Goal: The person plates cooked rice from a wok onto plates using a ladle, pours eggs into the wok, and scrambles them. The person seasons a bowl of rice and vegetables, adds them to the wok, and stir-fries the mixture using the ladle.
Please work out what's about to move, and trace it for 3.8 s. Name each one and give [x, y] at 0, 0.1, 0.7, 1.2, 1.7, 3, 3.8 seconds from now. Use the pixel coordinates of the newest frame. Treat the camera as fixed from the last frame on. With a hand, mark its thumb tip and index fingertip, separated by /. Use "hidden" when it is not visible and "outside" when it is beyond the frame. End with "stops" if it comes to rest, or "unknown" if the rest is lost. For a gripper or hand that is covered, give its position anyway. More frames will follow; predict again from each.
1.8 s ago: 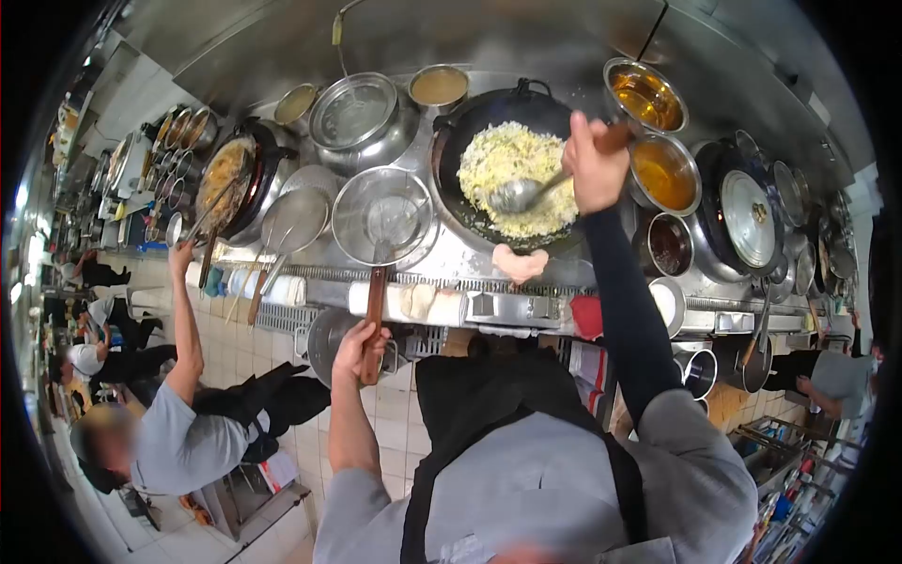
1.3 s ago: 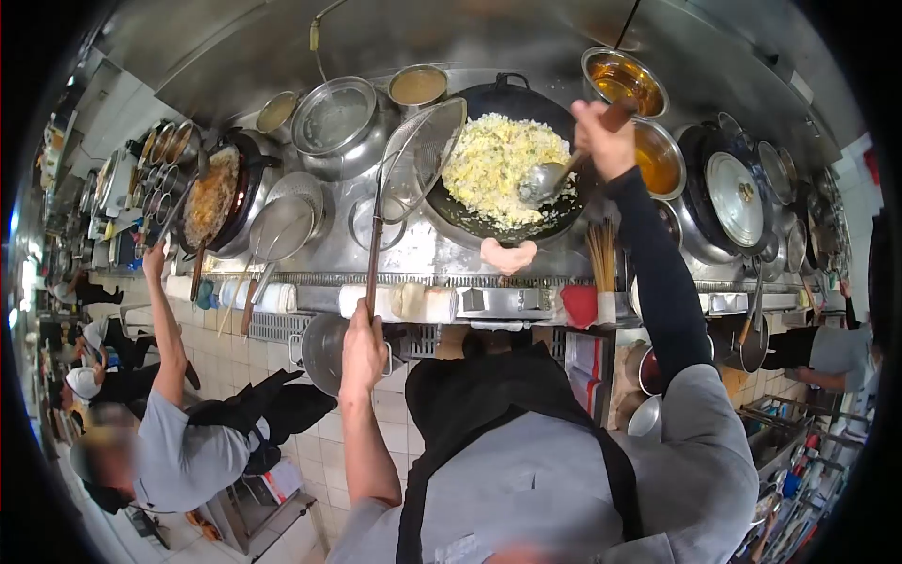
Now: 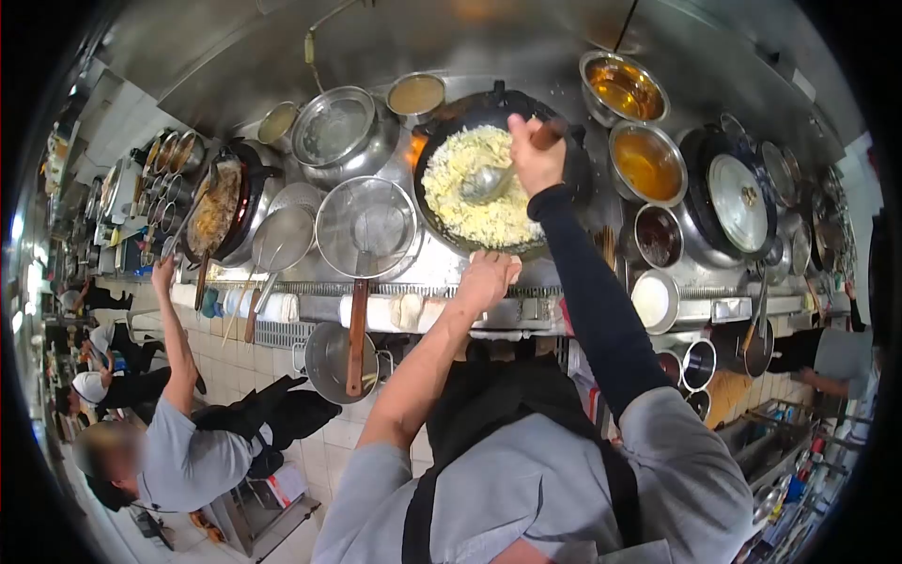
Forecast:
black wok: [493, 178] [496, 175] [505, 168] [488, 228] [482, 245] [496, 167] [488, 167]
steel ladle with wooden handle: [507, 168] [518, 172] [556, 184] [526, 206] [541, 209] [553, 150] [523, 135]
pink cloth: [496, 262] [499, 263] [510, 263] [507, 290] [502, 316] [509, 262] [507, 259]
left hand: [517, 263]/[509, 263] [518, 268]/[508, 270] [528, 259]/[514, 264] [525, 286]/[508, 295] [522, 312]/[502, 314] [526, 263]/[514, 264] [524, 262]/[514, 265]
right hand: [511, 119]/[517, 146] [519, 105]/[526, 135] [553, 169]/[561, 179] [527, 126]/[544, 165] [583, 88]/[595, 136] [559, 68]/[570, 91] [516, 59]/[522, 86]

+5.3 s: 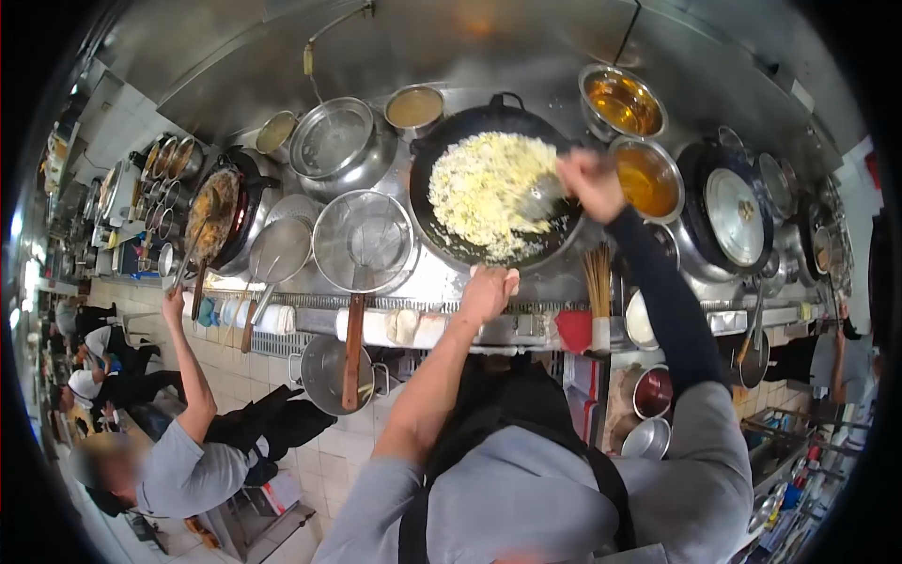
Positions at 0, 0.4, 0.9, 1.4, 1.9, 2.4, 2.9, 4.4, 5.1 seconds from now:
black wok: [498, 186] [489, 206] [488, 277] [483, 271] [489, 226] [499, 190] [496, 190] [505, 240] [499, 201]
steel ladle with wooden handle: [561, 183] [521, 217] [553, 210] [557, 256] [522, 276] [533, 244] [517, 241] [565, 301] [656, 238]
pink cloth: [500, 279] [502, 292] [497, 368] [501, 354] [494, 318] [500, 275] [494, 281] [511, 313] [500, 283]
left hand: [514, 283]/[503, 285] [524, 292]/[508, 297] [514, 377]/[502, 376] [516, 367]/[503, 361] [506, 323]/[493, 322] [505, 288]/[496, 267] [444, 378]/[438, 369] [532, 306]/[511, 316] [516, 290]/[503, 291]
right hand: [557, 161]/[572, 181] [511, 153]/[530, 180] [602, 105]/[610, 154] [617, 153]/[619, 206] [579, 313]/[565, 289] [546, 316]/[556, 289] [530, 294]/[539, 273] [605, 363]/[588, 341] [649, 343]/[654, 280]

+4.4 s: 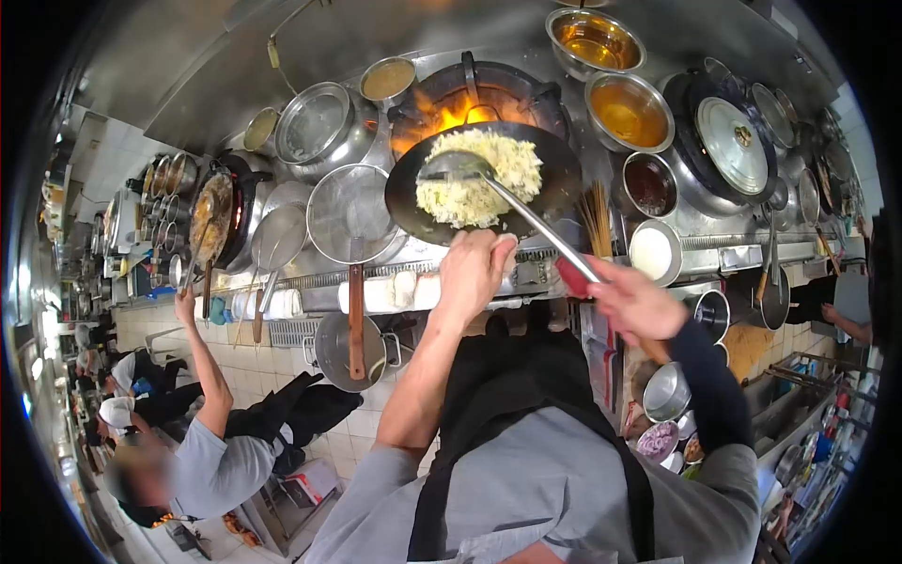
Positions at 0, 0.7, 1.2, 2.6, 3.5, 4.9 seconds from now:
black wok: [482, 183] [478, 151] [483, 143] stops
steel ladle with wooden handle: [543, 228] [609, 118] [509, 186] [475, 198] [433, 172] [516, 208]
pink cloth: [496, 254] [488, 231] stops
seasoning shaker bottle: hidden hidden hidden outside [551, 223] hidden
left hand: [512, 241]/[493, 255] [504, 233]/[492, 237] [491, 268]/[524, 281] [483, 253]/[478, 247] [447, 224]/[440, 217] [541, 368]/[540, 363]
right hand: [596, 291]/[577, 270] [616, 239]/[615, 173] [501, 222]/[512, 212] outside [534, 255]/[567, 236] [646, 384]/[655, 372]

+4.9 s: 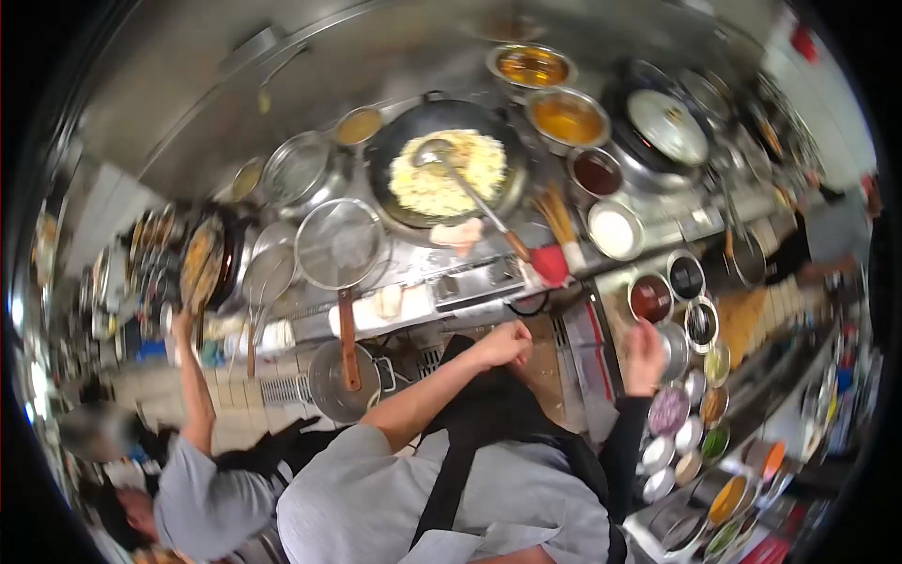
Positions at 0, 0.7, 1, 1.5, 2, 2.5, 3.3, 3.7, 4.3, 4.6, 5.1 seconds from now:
black wok: [447, 165] [440, 161] [438, 161] [441, 188] [443, 183] [440, 160] [446, 184] [444, 176] [443, 161] stops
steel ladle with wooden handle: [479, 202] [474, 181] [485, 189] [497, 196] [500, 228] [464, 191] [503, 197] [489, 146] [455, 164] [466, 179] [542, 209]
left hand: [531, 343]/[529, 341] [473, 221]/[467, 231] [475, 217]/[468, 228] [467, 208]/[458, 222] [475, 235]/[466, 246] [470, 222]/[464, 228] [484, 231]/[471, 242] [478, 233]/[469, 243] [471, 225]/[465, 228] [470, 225]/[464, 224] [459, 231]/[455, 222]
right hand: [635, 332]/[641, 322] [508, 230]/[509, 207] [524, 229]/[521, 206] [582, 238]/[562, 235] [540, 306]/[543, 278] [500, 238]/[501, 216] [550, 227]/[546, 233] [545, 220]/[537, 207] [477, 194]/[474, 201] [493, 219]/[490, 223] [602, 242]/[587, 221]

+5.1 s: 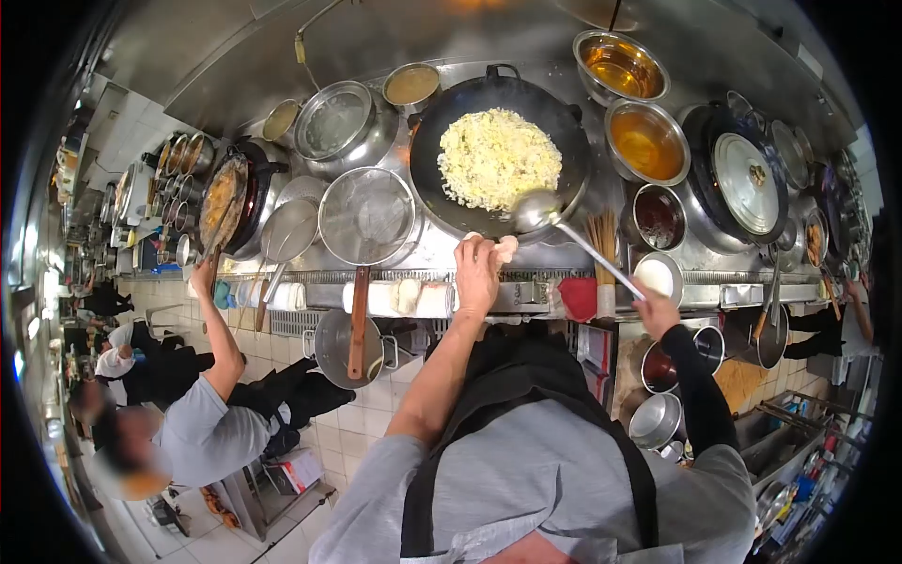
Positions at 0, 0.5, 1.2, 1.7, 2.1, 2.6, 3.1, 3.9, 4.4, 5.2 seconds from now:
black wok: [500, 157] [493, 167] [486, 190] [494, 157] [497, 158] [497, 154] [491, 189] [485, 170] [494, 156] [485, 197]
steel ladle with wooden handle: [591, 251] [531, 244] [561, 224] [520, 194] [523, 228] [517, 193] [540, 223] [582, 273] [535, 228] [516, 270]
pink cloth: [496, 250] [494, 250] [501, 276] [497, 244] [497, 243] [496, 243] [501, 293] [486, 257] [493, 243] [489, 271]
left hand: [495, 254]/[493, 243] [517, 250]/[503, 257] [515, 273]/[501, 277] [515, 250]/[506, 246] [514, 240]/[504, 245] [512, 242]/[499, 248] [518, 297]/[509, 299] [504, 259]/[492, 263] [509, 243]/[500, 250] [508, 267]/[493, 276]
right hand: [639, 303]/[632, 276] [565, 308]/[565, 280] [582, 328]/[586, 292] [524, 241]/[524, 242] [550, 271]/[542, 266] [531, 245]/[532, 231] [572, 289]/[580, 260] [636, 340]/[634, 305] [574, 279]/[573, 248] [561, 336]/[549, 307]

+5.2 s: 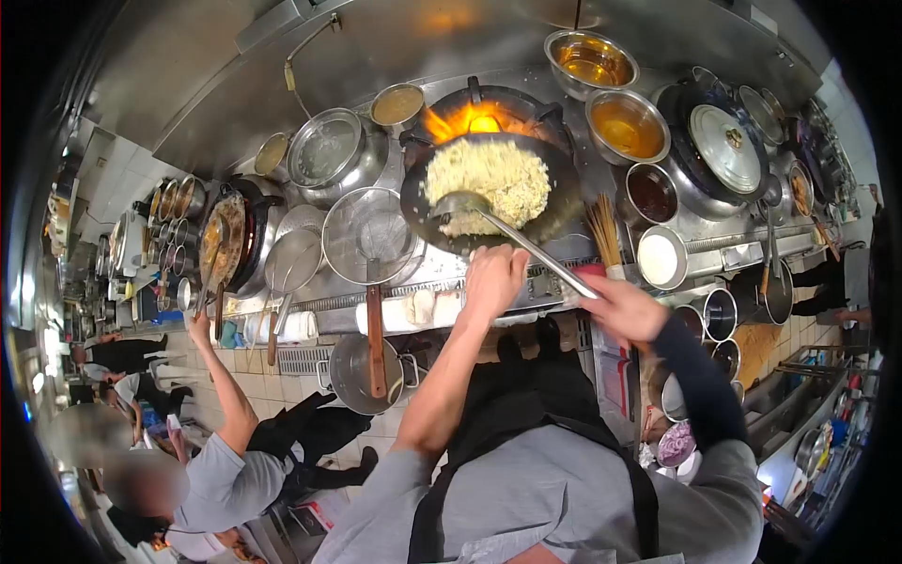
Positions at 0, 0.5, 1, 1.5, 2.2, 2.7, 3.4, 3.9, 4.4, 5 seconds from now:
black wok: [489, 193] [493, 208] [486, 164] [488, 166] [497, 159] [489, 203] [482, 166] [488, 157] stops
steel ladle with wooden handle: [534, 250] [549, 213] [526, 191] [510, 148] [556, 174] [565, 246] [558, 195] [523, 186] [564, 223] [542, 162]
pink cloth: [505, 262] [512, 307] [500, 242] [499, 247] [505, 244] [528, 265] [505, 243] stops
left hand: [523, 253]/[509, 265] [528, 301]/[520, 307] [520, 239]/[510, 247] [513, 245]/[500, 238] [519, 239]/[510, 243] [536, 245]/[528, 251] [524, 240]/[516, 247] [449, 267]/[439, 260] [462, 287]/[452, 278] [447, 210]/[438, 202]
right hand: [588, 304]/[571, 281] [600, 280]/[596, 252] [554, 231]/[559, 218] [515, 176]/[517, 182] [591, 219]/[587, 214] [629, 284]/[615, 282] [584, 247]/[584, 215] [550, 228]/[549, 199] [598, 269]/[579, 266] [558, 214]/[558, 200]

